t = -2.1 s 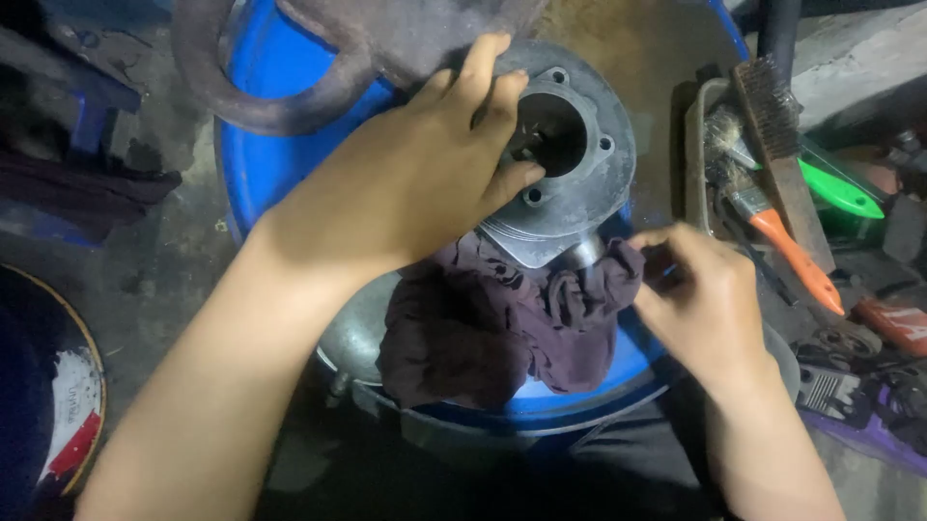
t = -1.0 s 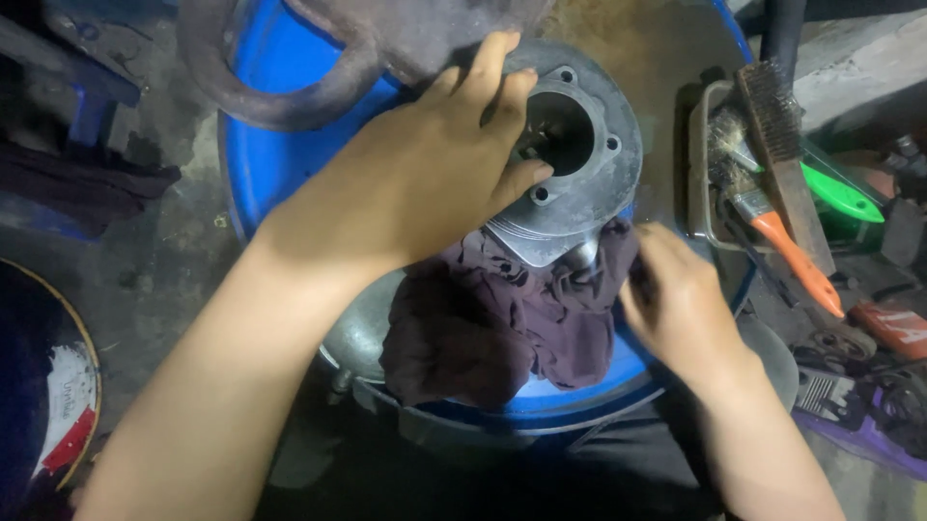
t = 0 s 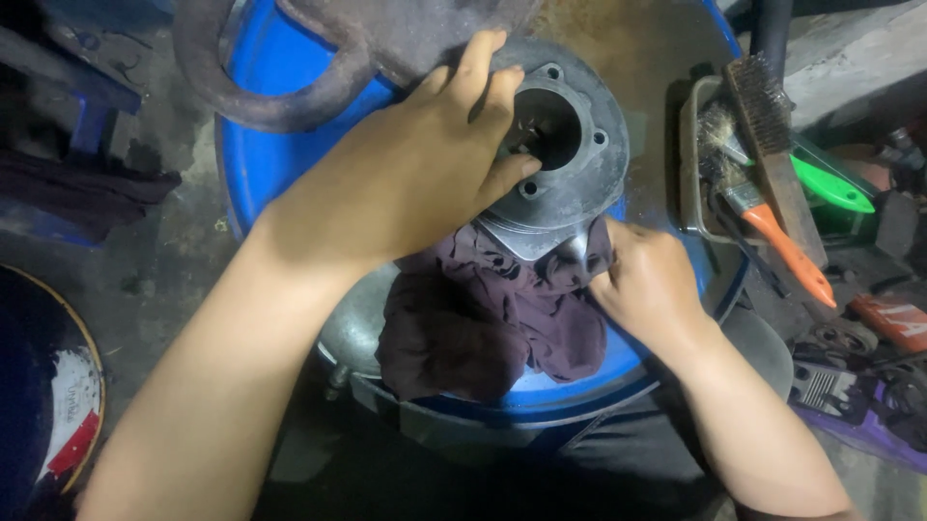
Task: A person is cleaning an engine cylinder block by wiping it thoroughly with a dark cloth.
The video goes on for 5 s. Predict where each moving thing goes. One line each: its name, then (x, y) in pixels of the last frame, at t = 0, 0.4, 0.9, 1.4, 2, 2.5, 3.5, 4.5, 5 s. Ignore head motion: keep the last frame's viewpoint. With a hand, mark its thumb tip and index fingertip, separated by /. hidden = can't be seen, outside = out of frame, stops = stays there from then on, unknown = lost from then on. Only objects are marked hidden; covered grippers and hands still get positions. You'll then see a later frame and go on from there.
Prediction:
right hand: (601, 255)/(616, 263) (597, 251)/(622, 270) (594, 273)/(617, 284) (589, 263)/(580, 264) (561, 262)/(564, 299) (573, 275)/(580, 305) (607, 247)/(610, 244) (606, 263)/(621, 267) (584, 261)/(603, 278)

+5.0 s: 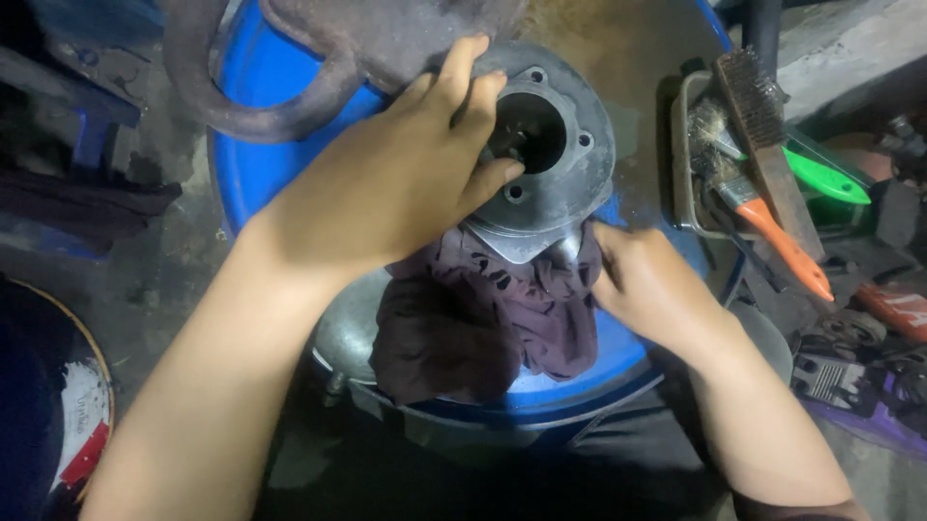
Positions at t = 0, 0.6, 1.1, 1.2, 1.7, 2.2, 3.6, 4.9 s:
right hand: (577, 262)/(596, 278) (602, 265)/(604, 262) (577, 257)/(580, 255) (579, 252)/(583, 255) (569, 255)/(582, 283) (580, 267)/(577, 278) (571, 261)/(568, 287) (600, 286)/(595, 236)

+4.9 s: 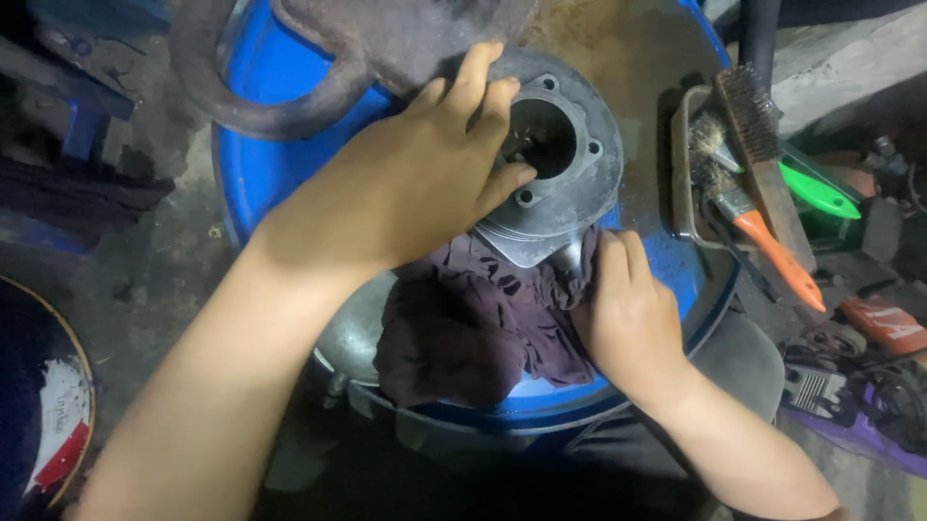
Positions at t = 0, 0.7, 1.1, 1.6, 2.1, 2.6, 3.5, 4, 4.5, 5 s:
right hand: (602, 293)/(599, 243) (578, 294)/(595, 220) (567, 274)/(608, 282) (592, 261)/(583, 258) (565, 263)/(598, 265) (576, 270)/(590, 272) (620, 228)/(614, 275) (567, 264)/(556, 247) (577, 265)/(594, 258) (552, 273)/(562, 277)

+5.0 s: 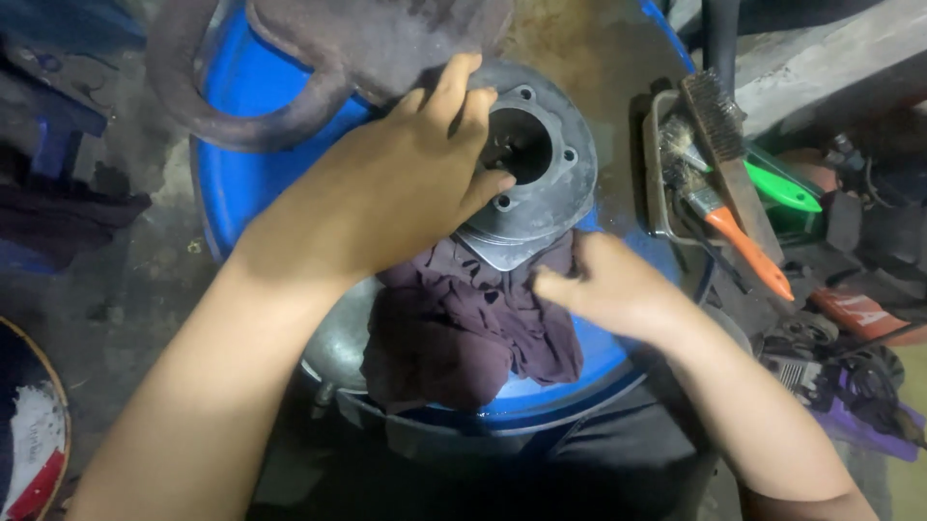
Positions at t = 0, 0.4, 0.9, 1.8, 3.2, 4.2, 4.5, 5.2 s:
right hand: (534, 274)/(544, 277) (521, 265)/(580, 269) (524, 281)/(573, 326) (515, 259)/(579, 276) (570, 240)/(574, 298) (525, 271)/(539, 260) (531, 262)/(536, 273) (531, 263)/(534, 299)

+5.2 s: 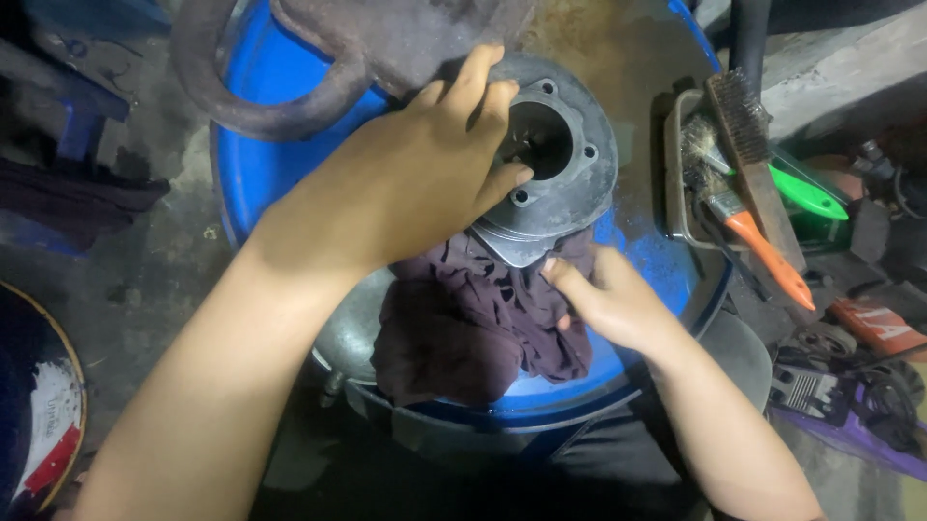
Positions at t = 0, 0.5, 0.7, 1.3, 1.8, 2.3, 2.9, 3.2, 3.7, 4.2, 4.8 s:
right hand: (547, 262)/(548, 299) (600, 223)/(585, 302) (626, 215)/(625, 268) (574, 260)/(581, 260) (572, 246)/(607, 276) (579, 262)/(586, 276) (572, 258)/(617, 293) (576, 259)/(600, 264) (594, 265)/(605, 273) (584, 298)/(586, 249) (594, 266)/(616, 264)

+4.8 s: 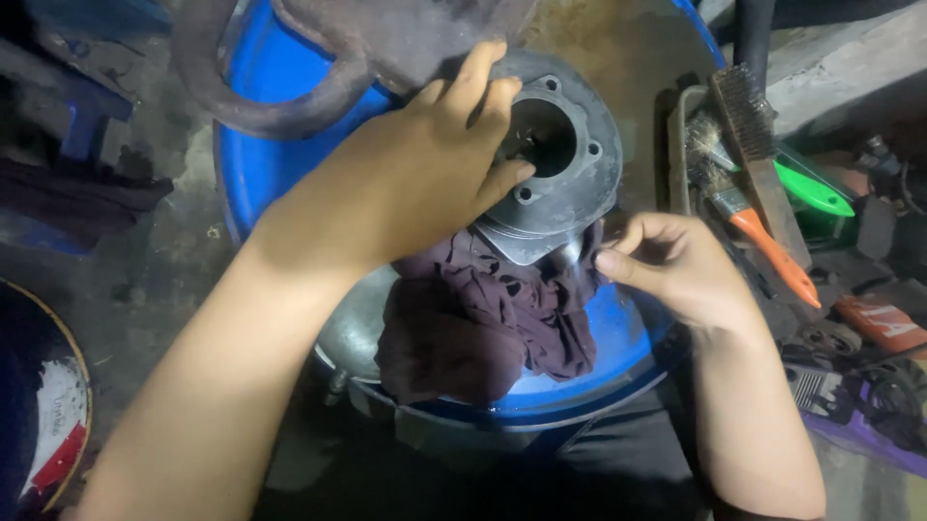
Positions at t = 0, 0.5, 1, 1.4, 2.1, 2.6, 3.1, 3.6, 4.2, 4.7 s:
right hand: (598, 265)/(619, 263) (582, 270)/(583, 285) (556, 269)/(582, 278) (594, 269)/(613, 289) (593, 265)/(593, 253) (571, 281)/(570, 271) (544, 272)/(590, 251) (558, 300)/(584, 244) (567, 256)/(591, 249) (549, 267)/(596, 265)

